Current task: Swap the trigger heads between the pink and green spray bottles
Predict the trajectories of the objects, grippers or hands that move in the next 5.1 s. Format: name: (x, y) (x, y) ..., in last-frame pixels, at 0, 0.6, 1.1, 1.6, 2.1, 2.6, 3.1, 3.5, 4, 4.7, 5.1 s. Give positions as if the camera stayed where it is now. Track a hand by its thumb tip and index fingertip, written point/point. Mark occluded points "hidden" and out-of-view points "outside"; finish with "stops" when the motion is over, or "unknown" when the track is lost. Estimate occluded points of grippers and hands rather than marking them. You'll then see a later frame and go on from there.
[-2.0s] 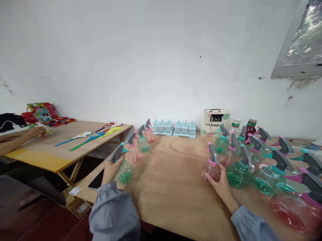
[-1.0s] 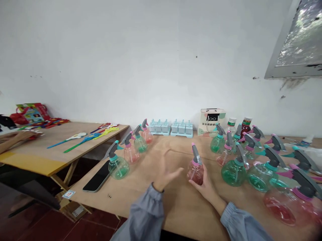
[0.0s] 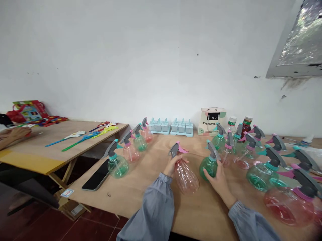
pink spray bottle: (185, 174) (187, 176) (186, 178) (188, 177) (188, 175) (180, 168) (160, 149) (159, 147) (158, 137) (157, 131) (158, 131)
green spray bottle: (209, 165) (207, 163) (207, 163) (207, 163) (207, 163) (207, 163) (207, 163) (207, 163) (207, 164) (206, 163) (195, 159)
left hand: (183, 155)/(185, 150) (182, 152)/(188, 152) (187, 158)/(188, 157) (185, 157)/(186, 155) (183, 155)/(183, 155) (183, 154)/(180, 149) (165, 140)/(162, 138) (166, 146)/(155, 136) (162, 143)/(154, 137) (162, 135)/(153, 132) (196, 158)/(188, 139)
right hand: (205, 168)/(214, 158) (203, 166)/(211, 155) (204, 166)/(211, 156) (204, 166)/(211, 156) (204, 167)/(211, 156) (204, 167)/(212, 156) (204, 167)/(212, 156) (204, 167)/(212, 157) (204, 167)/(212, 156) (203, 168)/(211, 157) (189, 168)/(200, 155)

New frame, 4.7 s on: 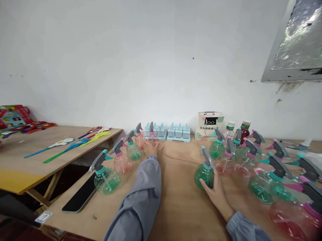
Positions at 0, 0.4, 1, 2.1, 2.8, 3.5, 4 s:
green spray bottle: (205, 173) (194, 170) (185, 181) (185, 184) (183, 188) (147, 161) (146, 157)
pink spray bottle: (226, 161) (226, 161) (228, 159) (211, 165) stops
left hand: (158, 141)/(148, 138) (195, 169)/(185, 146) (182, 163)/(183, 151) (182, 161)/(183, 161) (182, 164)/(186, 164) (152, 147)/(150, 146) (149, 148)/(139, 144)
right hand: (202, 178)/(210, 166) (188, 180)/(199, 163) (219, 161)/(238, 156) (205, 172)/(216, 161) stops

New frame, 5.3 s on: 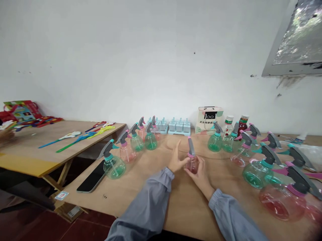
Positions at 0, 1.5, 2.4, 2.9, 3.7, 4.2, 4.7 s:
pink spray bottle: (191, 160) (181, 171) (183, 172) (183, 173) (168, 158) (141, 152) (142, 149)
green spray bottle: (215, 140) (210, 145) (207, 158) stops
left hand: (189, 157)/(180, 141) (179, 152)/(183, 147) (182, 154)/(182, 153) (181, 153)/(182, 151) (169, 144)/(166, 144) (146, 138)/(139, 135) (148, 141)/(129, 138)
right hand: (186, 167)/(195, 156) (203, 149)/(217, 145) (201, 166)/(211, 156) stops

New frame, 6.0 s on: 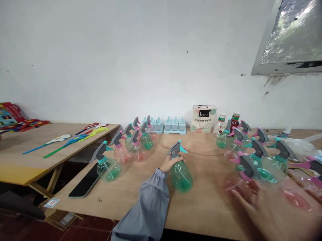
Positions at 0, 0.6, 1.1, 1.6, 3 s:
green spray bottle: (181, 172) (179, 173) (181, 177) (181, 176) (130, 165)
pink spray bottle: (241, 183) (203, 150) stops
left hand: (184, 156)/(185, 149) (176, 153)/(181, 153) (177, 152)/(182, 153) (176, 151)/(180, 153) (129, 148)/(121, 147)
right hand: (227, 188)/(235, 175) (198, 157)/(207, 147) stops

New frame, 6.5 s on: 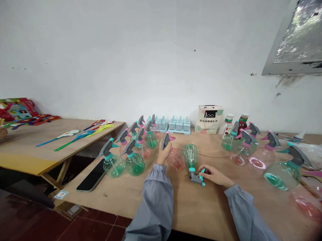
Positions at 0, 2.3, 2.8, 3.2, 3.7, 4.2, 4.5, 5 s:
pink spray bottle: (174, 156) (168, 129) stops
green spray bottle: (192, 163) (185, 165) (182, 166) (182, 170) (182, 170) (181, 173) (184, 173) (178, 167)
pink spray bottle: (241, 151) hidden (234, 151) (212, 154) stops
left hand: (172, 141)/(172, 140) (188, 155)/(188, 142) (182, 151)/(183, 146) (182, 148)/(182, 148) (180, 146)/(181, 147) (180, 147)/(183, 150) (179, 146)/(181, 150) (182, 146)/(181, 147)

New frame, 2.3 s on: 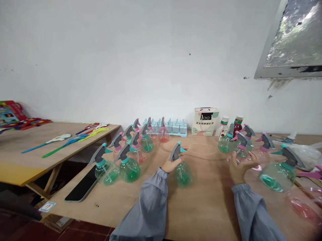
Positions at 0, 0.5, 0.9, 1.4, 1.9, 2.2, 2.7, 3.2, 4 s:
green spray bottle: (182, 170) (178, 171) (178, 175) (178, 175) (178, 179) (180, 179) (174, 172) (162, 154) (161, 142)
pink spray bottle: hidden (230, 154) (209, 158) stops
left hand: (185, 160)/(184, 145) (179, 155)/(179, 150) (178, 152)/(179, 152) (176, 150)/(177, 151) (176, 152)/(179, 154) (175, 150)/(177, 154) (178, 150)/(177, 151) (166, 144)/(161, 140) (165, 139)/(157, 136)

